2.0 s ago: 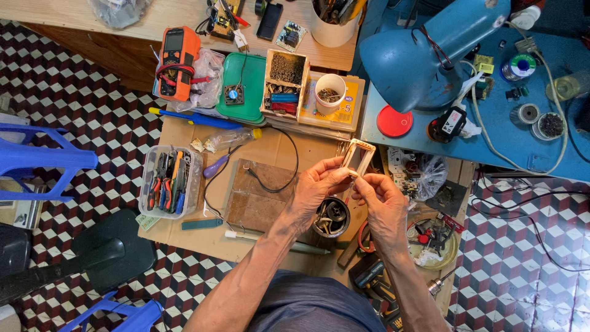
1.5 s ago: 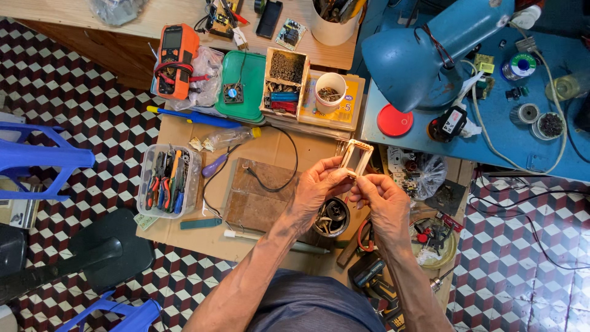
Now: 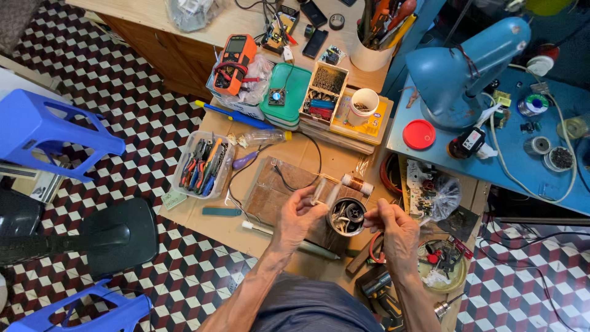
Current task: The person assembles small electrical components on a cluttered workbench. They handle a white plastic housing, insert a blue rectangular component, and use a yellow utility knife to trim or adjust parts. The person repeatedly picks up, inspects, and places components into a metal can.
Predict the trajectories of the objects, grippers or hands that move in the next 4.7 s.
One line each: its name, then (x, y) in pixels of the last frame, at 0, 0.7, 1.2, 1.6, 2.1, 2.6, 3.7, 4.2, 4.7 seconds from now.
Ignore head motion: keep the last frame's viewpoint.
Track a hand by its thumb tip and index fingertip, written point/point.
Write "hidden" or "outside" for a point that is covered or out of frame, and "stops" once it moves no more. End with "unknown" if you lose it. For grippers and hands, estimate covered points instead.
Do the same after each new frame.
white plastic bobbin housing: (324, 192) (280, 206) (271, 210) (266, 209) (259, 195) (259, 195) (259, 195) (259, 195) (278, 211)
clear plastic bag of metal parts: (192, 13) (192, 13) (192, 13) (192, 13) (192, 13) (192, 13) outside (147, 18) (67, 67)
left hand: (323, 208)/(316, 189) (281, 217)/(278, 204) (266, 217)/(273, 205) (260, 205)/(260, 186) (312, 165)/(339, 168) (234, 119)/(231, 97) outside unknown
right hand: (383, 203)/(369, 213) (368, 238)/(373, 232) (332, 254)/(339, 250) (355, 280)/(352, 279) (328, 208)/(343, 180) (278, 139)/(259, 147) (251, 124)/(254, 128) (257, 132)/(261, 133) (243, 217)/(242, 196)

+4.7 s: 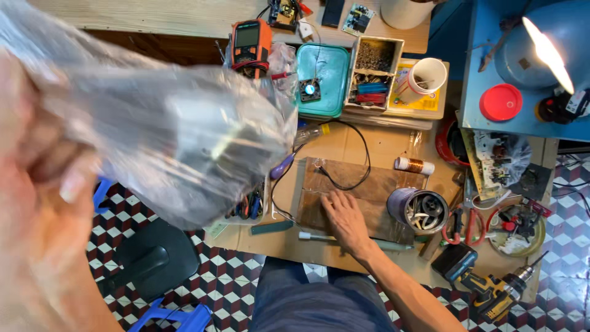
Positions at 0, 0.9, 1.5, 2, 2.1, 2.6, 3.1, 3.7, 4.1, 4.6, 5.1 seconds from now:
white plastic bobbin housing: (371, 204) (434, 234) (441, 195) hidden hidden hidden hidden hidden hidden hidden hidden
clear plastic bag of metal parts: (189, 143) (352, 187) (358, 191) (360, 202) (354, 199) (343, 199) (344, 199) (348, 193) (351, 188) (351, 197) (347, 190)
yellow-orange wrapper: hidden hidden hidden (330, 180) (330, 180) (330, 180) (330, 180) (338, 179) (351, 186) (348, 140) (319, 137)
left hand: outside/(32, 137) (357, 217)/(359, 217) (359, 224)/(357, 222) (326, 219)/(327, 224) (320, 216)/(320, 216) (306, 208)/(313, 196) (306, 193)/(310, 195) (367, 223)/(372, 212) (348, 188)/(349, 182) (359, 146)/(359, 112) (316, 198)/(320, 194)
right hand: (334, 218)/(327, 196) (427, 238)/(448, 227) (437, 195)/(454, 185) (424, 167)/(430, 159) (425, 170)/(432, 161) (358, 195)/(358, 193) (355, 199)/(353, 180) (358, 215)/(358, 203) (359, 211)/(364, 197) (354, 220)/(354, 214) (360, 216)/(360, 210)

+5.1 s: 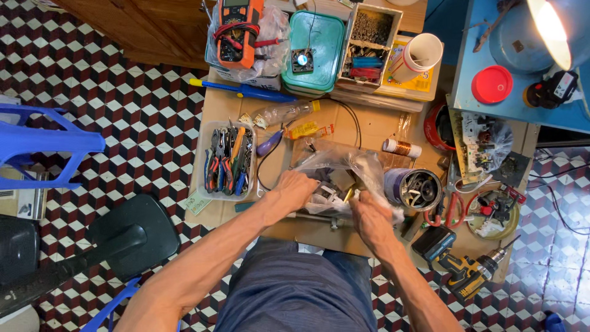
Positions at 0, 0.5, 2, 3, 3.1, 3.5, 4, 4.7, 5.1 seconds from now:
crumpled white tissue: hidden (384, 129) (396, 128) stops
white bobbin with blue-taped coil: hidden hidden (333, 210) (292, 195) (291, 195) (291, 202) (297, 210) (314, 192) (343, 194)
gray E-shaped metal plate: hidden hidden hidden hidden hidden hidden hidden (357, 192) (392, 195)
thin gray metal core plate: hidden hidden hidden (283, 183) (282, 182) (283, 187) hidden hidden (350, 178)
left hand: (308, 192)/(311, 188) (297, 205)/(299, 205) (329, 203)/(327, 189) (285, 192)/(286, 184) (285, 192)/(285, 183) (285, 195)/(286, 187) (294, 200)/(300, 188) (316, 187)/(316, 180) (345, 191)/(347, 180)
right hand: (351, 211)/(350, 204) (390, 138)/(394, 127) (346, 214)/(343, 198) (329, 182)/(336, 166) (328, 182)/(335, 163) (323, 194)/(330, 179) (323, 200)/(323, 194) (362, 205)/(363, 194) (413, 213)/(404, 203)

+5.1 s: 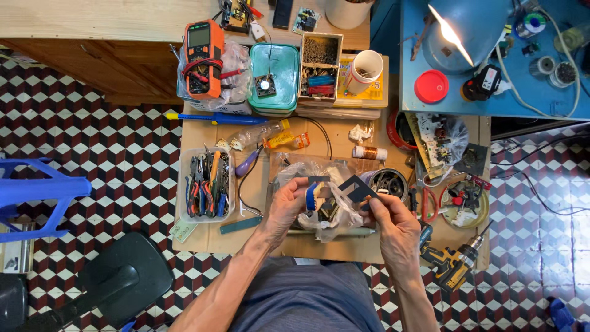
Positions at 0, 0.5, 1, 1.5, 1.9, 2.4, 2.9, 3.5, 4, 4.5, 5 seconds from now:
white bobbin with blue-taped coil: (314, 196) (348, 207) (384, 188) (400, 168) (381, 161) (370, 168) (355, 154) (357, 153) (363, 156) (374, 146) (372, 148)
gray E-shaped metal plate: (358, 190) (381, 175) (419, 152) (423, 141) (406, 155) (402, 143) (385, 182) (379, 176) (372, 173) (374, 165) (373, 165)
thin gray metal core plate: (318, 180) (354, 188) (375, 172) (406, 153) hidden hidden hidden hidden hidden hidden hidden
left hand: (314, 192)/(318, 182) (344, 199)/(346, 189) (380, 177)/(382, 167) (396, 160)/(393, 153) (370, 156)/(368, 152) (366, 163)/(367, 157) (354, 154)/(352, 143) (352, 157)/(351, 143) (340, 153)/(354, 146) (352, 152)/(362, 148) (359, 151)/(357, 142)
right hand: (377, 203)/(370, 196) (402, 184)/(396, 175) (441, 163)/(437, 155) (450, 143)/(443, 138) (422, 166)/(415, 164) (424, 152)/(417, 147) (390, 189)/(394, 181) (396, 185)/(398, 178) (385, 182)/(389, 172) (387, 176)/(393, 166) (387, 176)/(391, 166)

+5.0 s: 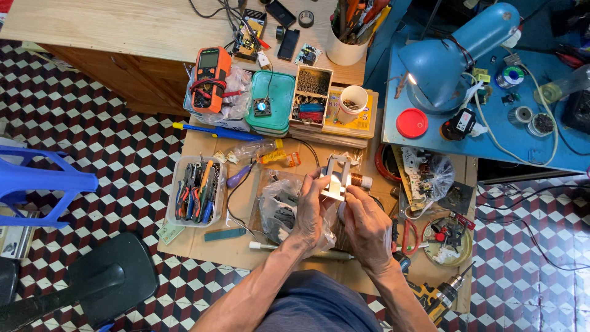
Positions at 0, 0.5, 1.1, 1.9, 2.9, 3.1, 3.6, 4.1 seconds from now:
white bobbin with blue-taped coil: (336, 176) (335, 178) (329, 186) (338, 191) (340, 200) (344, 203) (346, 208) (321, 214)
gray E-shaped metal plate: (334, 191) (342, 182) (335, 184) (343, 189) (345, 197) hidden hidden hidden
left hand: (324, 177)/(327, 169) (314, 176)/(330, 180) (331, 196)/(332, 183) (334, 202)/(329, 186) (335, 206)/(334, 200) (339, 209)/(335, 203) (344, 213)/(339, 207) (320, 217)/(322, 210)
right hand: (346, 204)/(348, 194) (347, 205)/(346, 190) (347, 202)/(341, 187) (351, 202)/(347, 190) (347, 210)/(348, 193) (345, 216)/(348, 198) (344, 217)/(344, 204) (323, 224)/(321, 214)

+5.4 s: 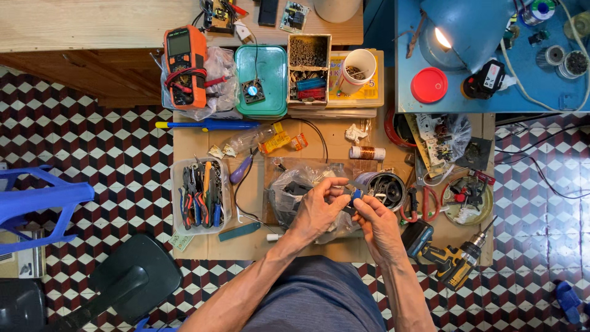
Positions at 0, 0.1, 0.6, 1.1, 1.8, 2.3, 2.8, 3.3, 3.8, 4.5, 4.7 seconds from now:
clear plastic bag of metal parts: (304, 198) (304, 198) (304, 198) (304, 198) (314, 206) (314, 205) (322, 204) stops
white bobbin with blue-taped coil: (355, 196) (356, 194) (349, 193) (375, 201) (382, 226) (378, 227) (375, 226) (368, 229) (385, 210) (400, 172) (398, 170)
gray E-shaped metal plate: hidden hidden hidden hidden hidden hidden (301, 198) (301, 195) (341, 152) (386, 99) (388, 98)
left hand: (348, 197)/(345, 180) (348, 198)/(345, 181) (342, 196)/(343, 178) (320, 217)/(321, 212) (311, 197)/(315, 190) (307, 195)/(306, 191) (311, 197)/(306, 195) (288, 184)/(302, 189) (326, 140)/(345, 144) (387, 106)/(388, 99) (392, 104)/(394, 97)
right hand: (360, 203)/(356, 200) (360, 202)/(355, 199) (354, 203)/(347, 196) (381, 210)/(375, 202) (393, 238)/(385, 230) (389, 239)/(381, 230) (385, 239)/(379, 229) (377, 240)/(371, 229) (397, 221)/(389, 213) (414, 179)/(402, 173) (411, 177)/(400, 172)

